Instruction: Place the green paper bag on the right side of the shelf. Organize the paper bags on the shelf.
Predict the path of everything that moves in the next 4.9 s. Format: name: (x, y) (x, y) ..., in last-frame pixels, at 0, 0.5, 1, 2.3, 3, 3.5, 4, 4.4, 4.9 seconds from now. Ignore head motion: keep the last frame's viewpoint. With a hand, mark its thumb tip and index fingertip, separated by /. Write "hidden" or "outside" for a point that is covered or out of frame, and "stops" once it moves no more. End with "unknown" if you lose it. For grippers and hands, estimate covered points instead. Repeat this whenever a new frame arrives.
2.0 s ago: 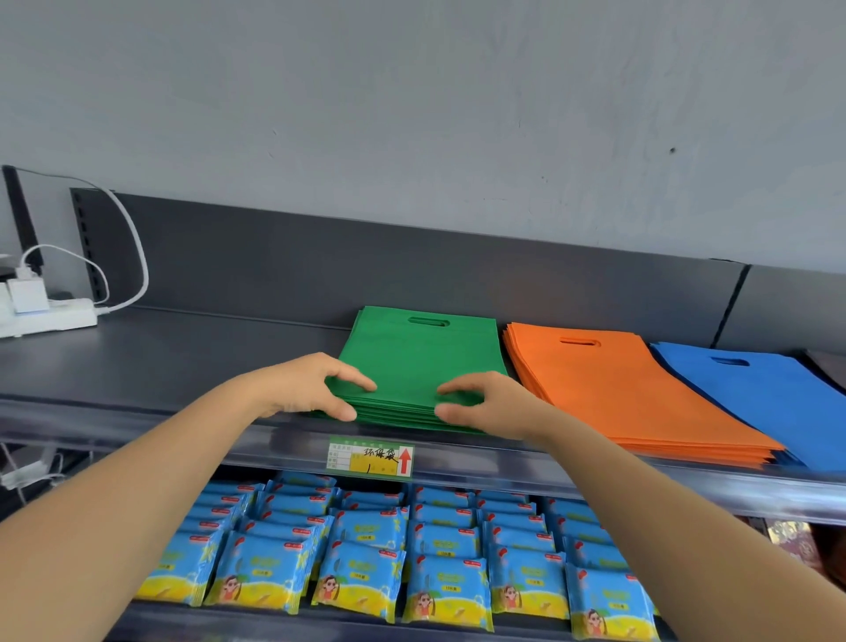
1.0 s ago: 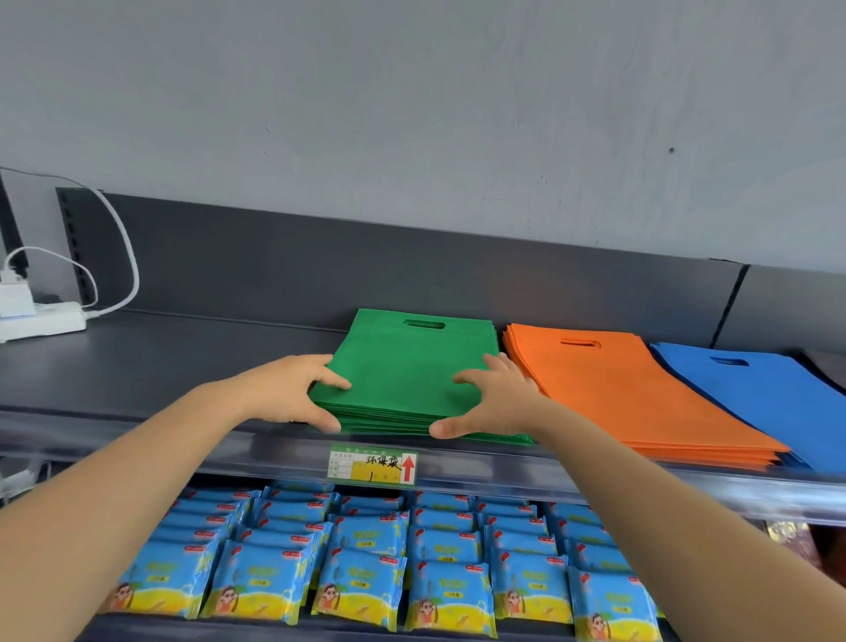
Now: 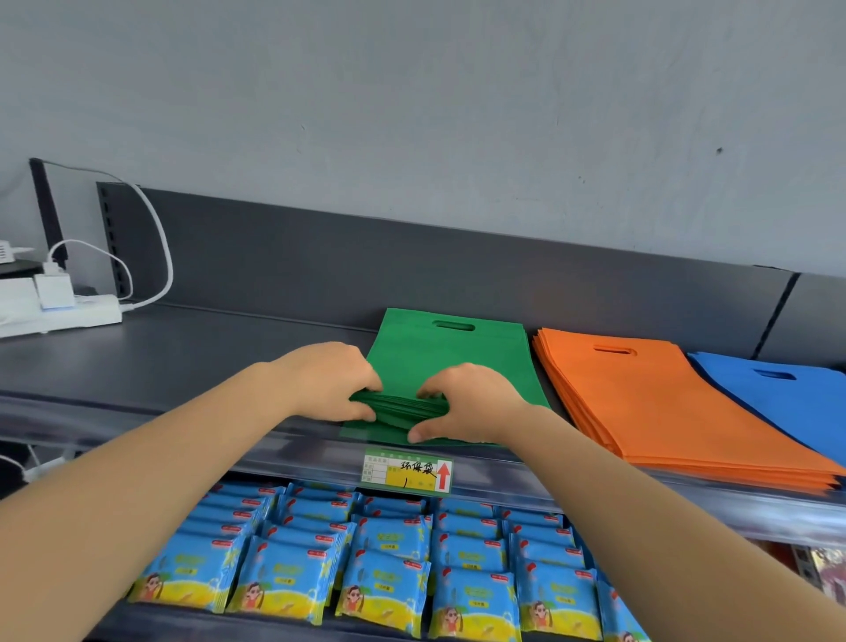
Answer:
stack of green bags: (452, 367) (453, 360) (450, 365) (447, 371) (444, 371) (445, 373) (431, 367) stops
left hand: (383, 409)/(380, 387) (401, 402)/(385, 387) (379, 419)/(381, 394) (425, 411)/(411, 368) (401, 420)/(412, 394) (387, 406)/(377, 368) (521, 367)/(506, 334) (630, 406)/(583, 385) (625, 410)/(567, 380)
right hand: (402, 435)/(416, 390) (450, 354)/(444, 330) (436, 394)/(414, 363) (470, 428)/(491, 380) (486, 441)/(479, 405) (488, 422)/(500, 384) (640, 371)/(634, 367) (737, 416)/(737, 405) (745, 433)/(747, 428)

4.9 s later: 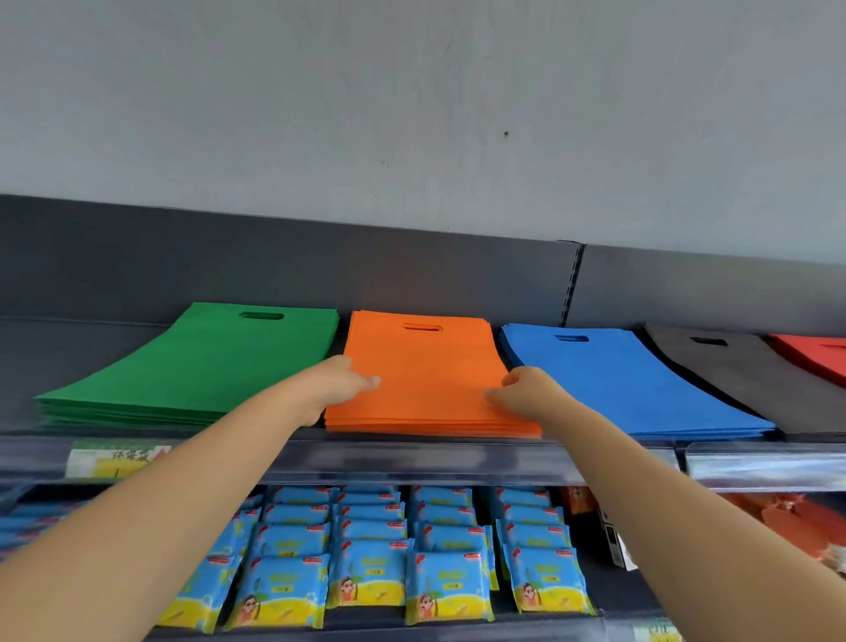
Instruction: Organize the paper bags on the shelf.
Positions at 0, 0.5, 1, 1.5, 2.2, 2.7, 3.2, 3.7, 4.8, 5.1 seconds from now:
stack of orange bags: (426, 372) (423, 371) (423, 371) (423, 371) (423, 371) (423, 371) (414, 372) (400, 371) (386, 362) (386, 362)
stack of blue bags: (611, 379) (611, 379) (611, 379) (611, 379) (591, 380) (595, 381) (591, 381) (593, 380) (601, 376) (599, 376)
left hand: (381, 380)/(347, 357) (377, 430)/(382, 367) (410, 388)/(401, 352) (541, 363)/(519, 355) (559, 375)/(535, 349) (551, 379)/(540, 362) (536, 395)/(527, 400) (525, 398)/(502, 371) (605, 427)/(599, 391) (606, 426)/(604, 397)
right hand: (485, 390)/(502, 386) (469, 427)/(487, 390) (473, 390)/(500, 372) (627, 370)/(635, 362) (671, 391)/(679, 372) (662, 392)/(671, 370) (665, 392)/(672, 375) (668, 392)/(675, 378) (672, 427)/(647, 398) (675, 428)/(651, 400)

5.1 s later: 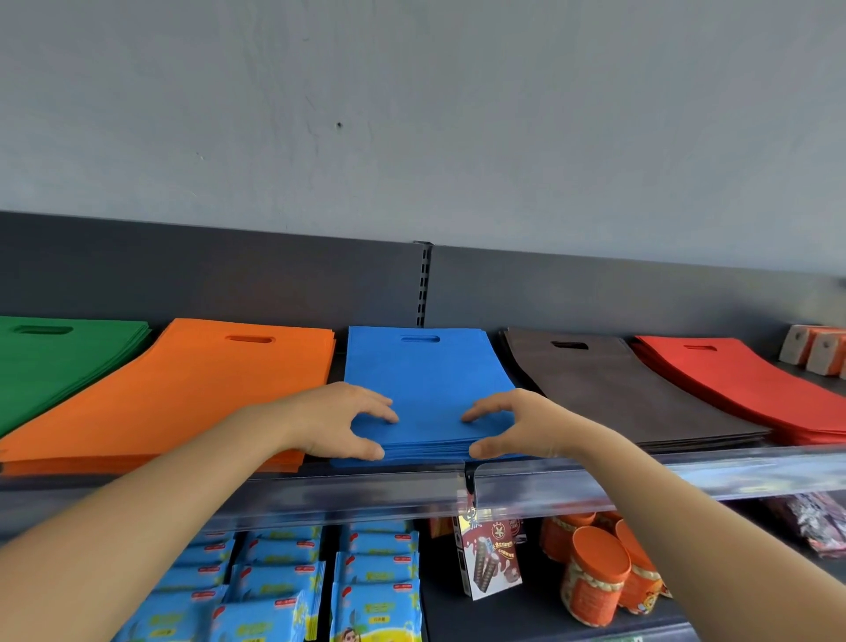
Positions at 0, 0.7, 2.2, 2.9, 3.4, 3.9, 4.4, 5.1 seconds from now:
stack of blue bags: (424, 389) (429, 391) (394, 382) stops
left hand: (389, 450)/(405, 415) (387, 459)/(396, 409) (580, 392)/(551, 375) (573, 398)/(557, 369) (593, 406)/(556, 382) (628, 447)/(583, 402) (671, 407)/(623, 370) (749, 391)/(707, 381)
right hand: (467, 448)/(458, 416) (494, 450)/(489, 415) (695, 392)/(690, 390) (693, 414)/(685, 393) (706, 427)/(678, 387) (717, 441)/(685, 402) (722, 393)/(702, 374) (833, 384)/(831, 384)

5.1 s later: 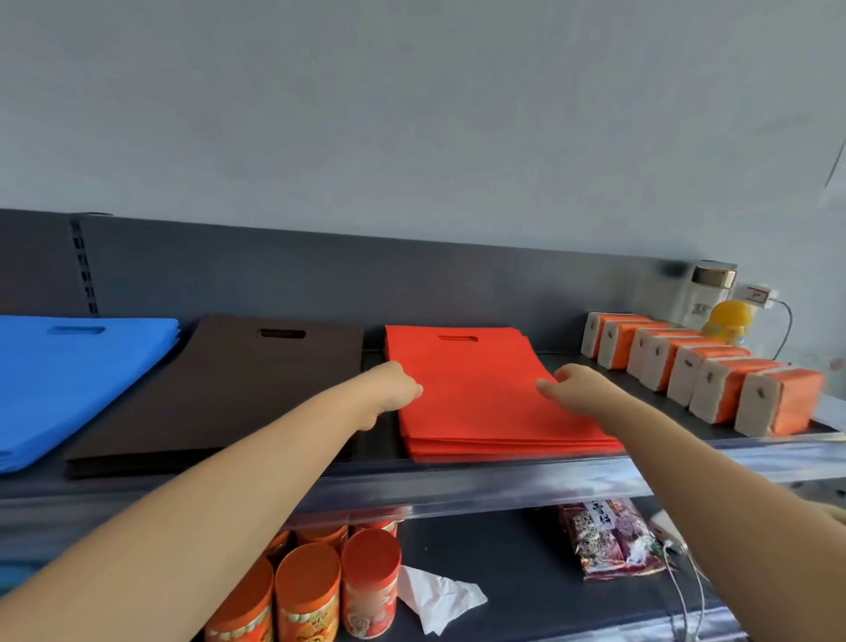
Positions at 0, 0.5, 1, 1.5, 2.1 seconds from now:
left hand: (417, 389)/(397, 377) (471, 418)/(440, 373) (446, 445)/(461, 414) (469, 432)/(443, 394) (430, 398)/(413, 387)
right hand: (534, 380)/(554, 379) (525, 413)/(532, 376) (541, 445)/(540, 413) (552, 436)/(556, 393) (547, 374)/(554, 372)

